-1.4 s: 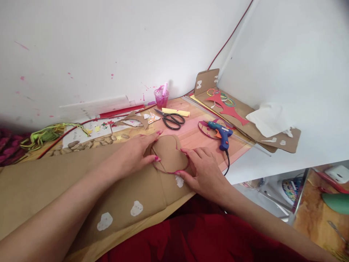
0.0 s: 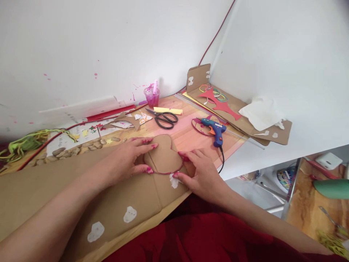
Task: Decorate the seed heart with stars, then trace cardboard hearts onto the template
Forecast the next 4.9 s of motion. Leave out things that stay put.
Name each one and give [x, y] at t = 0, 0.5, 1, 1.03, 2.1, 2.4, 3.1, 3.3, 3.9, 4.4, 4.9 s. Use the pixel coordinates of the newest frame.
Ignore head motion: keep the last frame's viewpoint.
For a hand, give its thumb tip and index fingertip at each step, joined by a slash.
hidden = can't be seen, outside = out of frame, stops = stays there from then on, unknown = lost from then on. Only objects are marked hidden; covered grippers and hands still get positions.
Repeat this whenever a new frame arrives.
right hand: [175, 174]/[179, 155] [177, 169]/[179, 156] [180, 171]/[176, 166] [180, 173]/[176, 169] [177, 180]/[178, 175] [174, 181]/[175, 175] [174, 178]/[176, 176] [175, 176]/[175, 175] [174, 173]/[175, 175] [173, 175]/[175, 175] [175, 177]/[175, 177]

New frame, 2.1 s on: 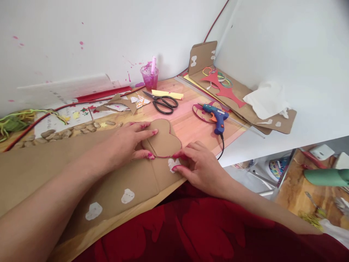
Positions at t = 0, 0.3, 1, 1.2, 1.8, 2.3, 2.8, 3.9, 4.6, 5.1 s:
torn white paper scrap: [173, 165] [172, 165] [172, 165] [172, 166] [172, 166] [173, 168] [172, 168] [172, 170] [177, 172] [193, 130]
right hand: [176, 165]/[177, 160] [172, 166]/[174, 160] [173, 164]/[174, 161] [173, 162]/[174, 160] [172, 159]/[173, 160] [172, 160]/[173, 161] [173, 162]/[173, 162] [173, 165]/[177, 166] [178, 170]/[182, 172] [195, 128]/[195, 125]

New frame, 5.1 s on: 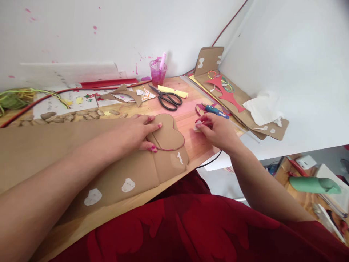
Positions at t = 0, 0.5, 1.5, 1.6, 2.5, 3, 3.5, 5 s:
right hand: [198, 126]/[198, 124] [182, 158]/[177, 160] [184, 155]/[184, 159] [182, 156]/[183, 156] [186, 153]/[188, 156] [190, 152]/[190, 145] [191, 165]/[191, 170] [179, 139]/[181, 134]

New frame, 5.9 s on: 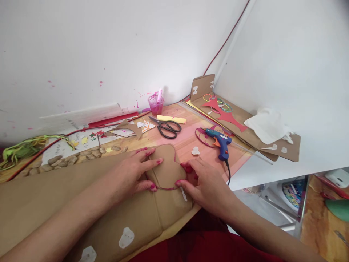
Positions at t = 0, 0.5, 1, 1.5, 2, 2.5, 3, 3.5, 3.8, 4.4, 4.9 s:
left hand: [154, 183]/[161, 160] [155, 184]/[162, 161] [155, 181]/[161, 162] [155, 183]/[162, 164] [154, 185]/[162, 166] [156, 188]/[163, 166] [163, 186]/[167, 167] [165, 189]/[170, 168] [164, 189]/[171, 169] [164, 186]/[170, 166] [163, 185]/[170, 166]
right hand: [180, 182]/[184, 172] [183, 180]/[183, 171] [188, 177]/[182, 170] [188, 178]/[182, 172] [189, 184]/[180, 174] [189, 199]/[183, 173] [189, 190]/[181, 170] [176, 165]/[172, 150] [175, 165]/[173, 148] [174, 163]/[173, 147] [173, 162]/[172, 148]

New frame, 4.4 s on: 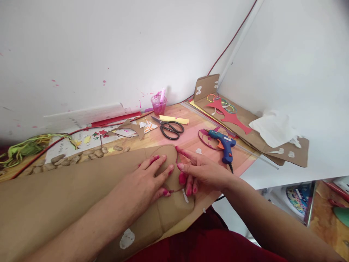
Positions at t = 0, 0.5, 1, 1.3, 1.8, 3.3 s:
right hand: [176, 165]/[175, 148] [176, 164]/[175, 149] [173, 147]/[166, 145] [171, 146]/[165, 145] [171, 146]/[165, 146] [190, 186]/[181, 182]

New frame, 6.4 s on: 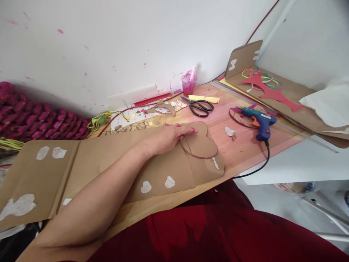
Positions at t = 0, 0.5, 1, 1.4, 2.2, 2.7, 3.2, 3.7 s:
left hand: [179, 136]/[194, 133] [181, 135]/[194, 133] [181, 136]/[194, 133] [182, 139]/[195, 131] [195, 156]/[201, 140] stops

